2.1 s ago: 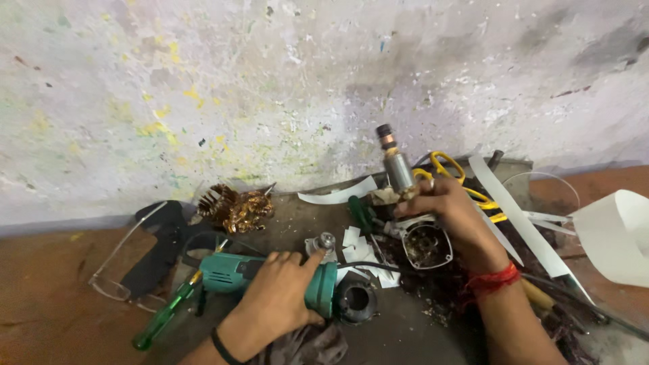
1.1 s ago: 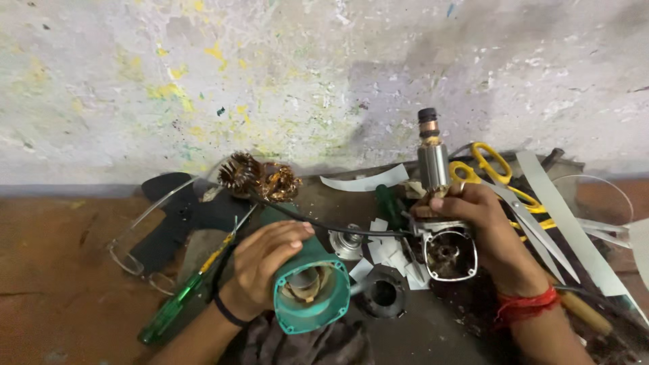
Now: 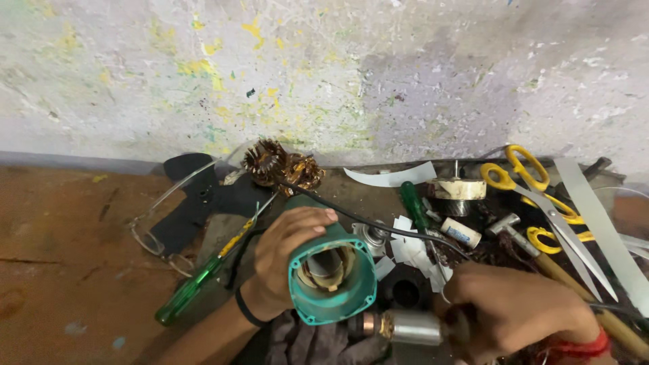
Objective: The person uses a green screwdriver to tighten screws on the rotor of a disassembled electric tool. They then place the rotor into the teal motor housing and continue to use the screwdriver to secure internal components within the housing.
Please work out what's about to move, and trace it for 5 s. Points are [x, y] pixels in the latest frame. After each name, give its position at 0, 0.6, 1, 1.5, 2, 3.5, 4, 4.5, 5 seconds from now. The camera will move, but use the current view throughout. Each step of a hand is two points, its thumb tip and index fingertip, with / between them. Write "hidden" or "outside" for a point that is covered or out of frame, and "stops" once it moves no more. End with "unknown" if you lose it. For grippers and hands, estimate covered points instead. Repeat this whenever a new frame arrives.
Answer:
teal motor housing: [324, 262] [390, 265] [417, 300] [395, 233] [389, 233] stops
rotor with metal gear head: [441, 328] [428, 332] [416, 325] [401, 316] stops
green-handled screwdriver: [418, 215] [418, 215] [418, 215] [418, 215] [424, 215] [495, 318] [439, 291] [436, 304] [471, 324]
left hand: [347, 269]/[319, 230] [412, 274]/[385, 223] [439, 311]/[420, 261] [413, 238]/[398, 208] [405, 243]/[385, 210] stops
right hand: [460, 351]/[452, 330] outside/[439, 329] [444, 354]/[411, 312] [422, 327]/[407, 294] [429, 236]/[434, 224] [505, 297]/[471, 285] [430, 281]/[454, 269] [426, 291]/[457, 287] [490, 333]/[487, 323]

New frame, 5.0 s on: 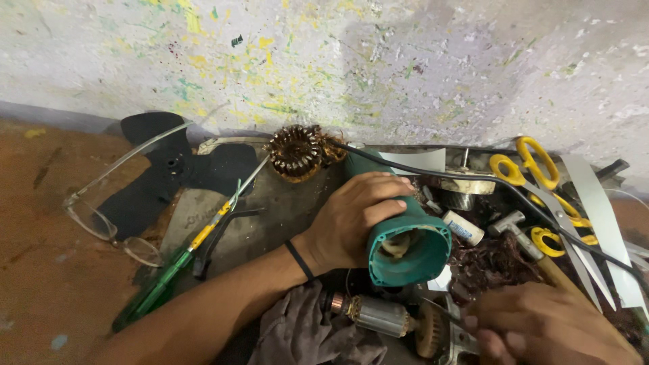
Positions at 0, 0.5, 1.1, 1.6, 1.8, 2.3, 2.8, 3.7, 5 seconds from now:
green-handled screwdriver: [472, 331] [492, 329] [486, 305] [473, 303] [471, 300] [455, 305] [461, 308] [477, 311] [482, 312]
left hand: [412, 243]/[400, 204] [411, 244]/[401, 205] [413, 246]/[401, 207] [409, 241]/[404, 207] [411, 245]/[403, 206] [411, 243]/[405, 207] [412, 247]/[407, 208] [411, 244]/[406, 208] [413, 252]/[410, 215]
right hand: [485, 338]/[482, 327] [463, 338]/[498, 324] [432, 282]/[456, 283] [422, 281]/[432, 275] [424, 279]/[432, 271] [414, 303]/[427, 284] [411, 306]/[431, 282] [425, 291]/[435, 281] [492, 358]/[505, 344]

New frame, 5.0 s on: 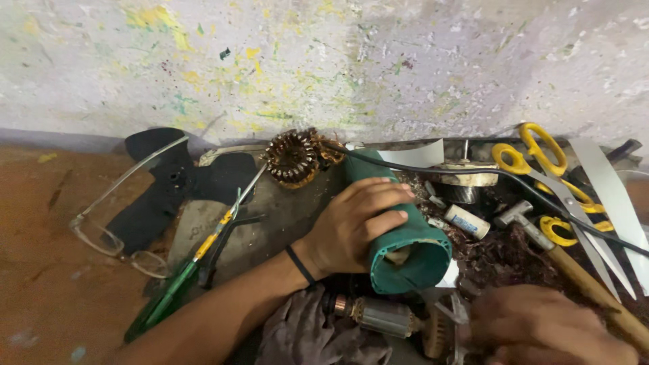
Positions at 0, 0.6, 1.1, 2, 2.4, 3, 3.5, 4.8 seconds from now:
teal motor housing: [398, 225] [397, 224] [395, 225] [380, 218] [387, 217] [387, 219] stops
green-handled screwdriver: [451, 316] [432, 312] [450, 312] [508, 300] [524, 281] [452, 309] [460, 356] [464, 357]
left hand: [411, 251]/[403, 215] [409, 251]/[405, 214] [409, 247]/[402, 211] [401, 250]/[379, 199] [401, 245]/[386, 197] [402, 240]/[386, 199] [402, 239]/[388, 199] [403, 239]/[389, 207]
right hand: [493, 359]/[505, 343] [433, 359]/[437, 342] [448, 347]/[470, 339] [469, 300]/[468, 308] [500, 290]/[492, 299] [464, 340]/[475, 345] [531, 355]/outside outside

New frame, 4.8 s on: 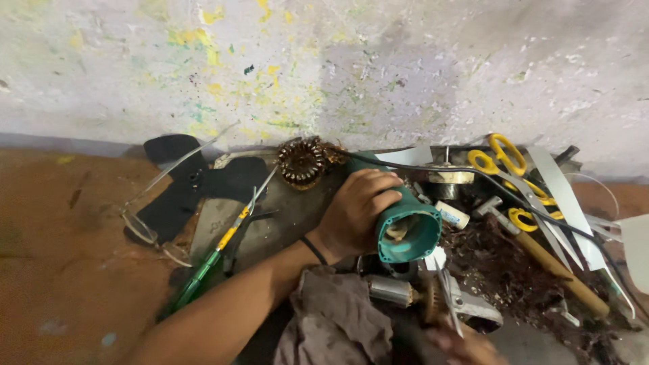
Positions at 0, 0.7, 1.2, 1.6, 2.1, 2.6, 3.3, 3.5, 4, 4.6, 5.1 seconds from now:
green-handled screwdriver: [458, 330] [450, 329] [469, 325] [479, 335] [447, 336] [487, 336] [465, 317] [471, 314] [473, 324] [509, 334] [552, 332]
grey-brown cloth rag: [335, 319] [363, 310] [358, 303] [365, 302] [365, 303] [373, 309] [361, 301] [360, 300] [363, 301] [361, 303] [372, 301]
right hand: [429, 348]/[428, 348] [435, 348]/[442, 346] [452, 310]/[445, 308] [453, 302]/[455, 293] [424, 313]/[424, 308] [499, 345]/[489, 331] [444, 289]/[437, 278] [443, 290]/[437, 279] [453, 306]/[448, 296] [500, 321]/[489, 312] [547, 329]/[528, 312]

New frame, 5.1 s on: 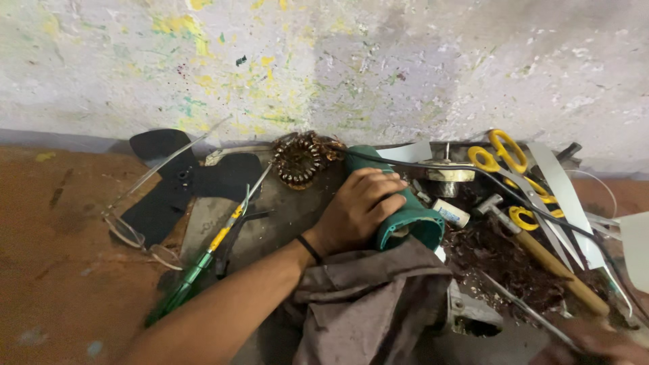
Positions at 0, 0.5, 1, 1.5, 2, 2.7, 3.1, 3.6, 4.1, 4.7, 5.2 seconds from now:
green-handled screwdriver: [553, 331] [480, 327] [458, 324] [471, 311] [469, 310] [468, 325] [475, 327] [463, 329] [473, 322] [470, 329] [408, 346]
grey-brown cloth rag: [369, 302] [356, 304] [354, 304] [353, 303] [354, 305] [356, 300] [355, 304] [357, 305] [355, 305] [353, 306] [343, 326]
right hand: [547, 328]/[528, 310] [465, 300]/[458, 302] [438, 297]/[430, 290] [442, 283]/[433, 278] [438, 281]/[428, 278] [451, 293]/[451, 288] [459, 297]/[451, 297] [448, 291]/[445, 286] [459, 291]/[457, 286] [453, 288]/[449, 284] [419, 350]/[413, 338]

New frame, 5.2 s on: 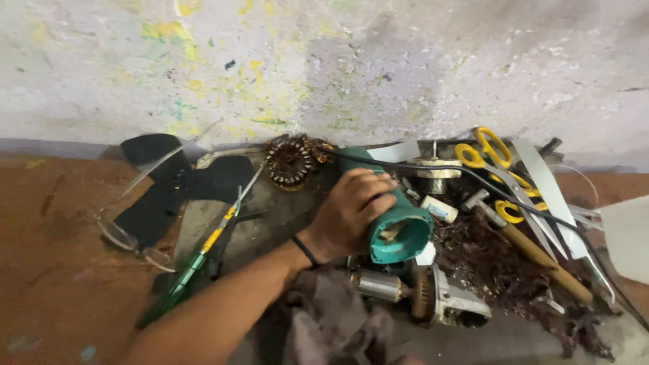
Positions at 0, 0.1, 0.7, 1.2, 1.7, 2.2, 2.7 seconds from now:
teal motor housing: [386, 211] [387, 211] [375, 207] [374, 206] [377, 208] [359, 217] [384, 220]
green-handled screwdriver: [398, 339] [387, 342] [332, 361] [295, 338] [245, 323] stops
black plastic baffle ring: hidden hidden [391, 266] [391, 266] [391, 266] [406, 235] [446, 187]
left hand: [396, 222]/[393, 198] [395, 226]/[391, 198] [394, 216]/[375, 177] [387, 212]/[375, 177] [390, 216]/[379, 178] [369, 210]/[356, 184] [385, 240]/[395, 198]
right hand: [410, 343]/[405, 331] [393, 346]/[389, 332] [303, 354]/[294, 334] [302, 355]/[289, 327] [396, 272]/[392, 250] [405, 257]/[390, 230] [449, 197]/[441, 172]

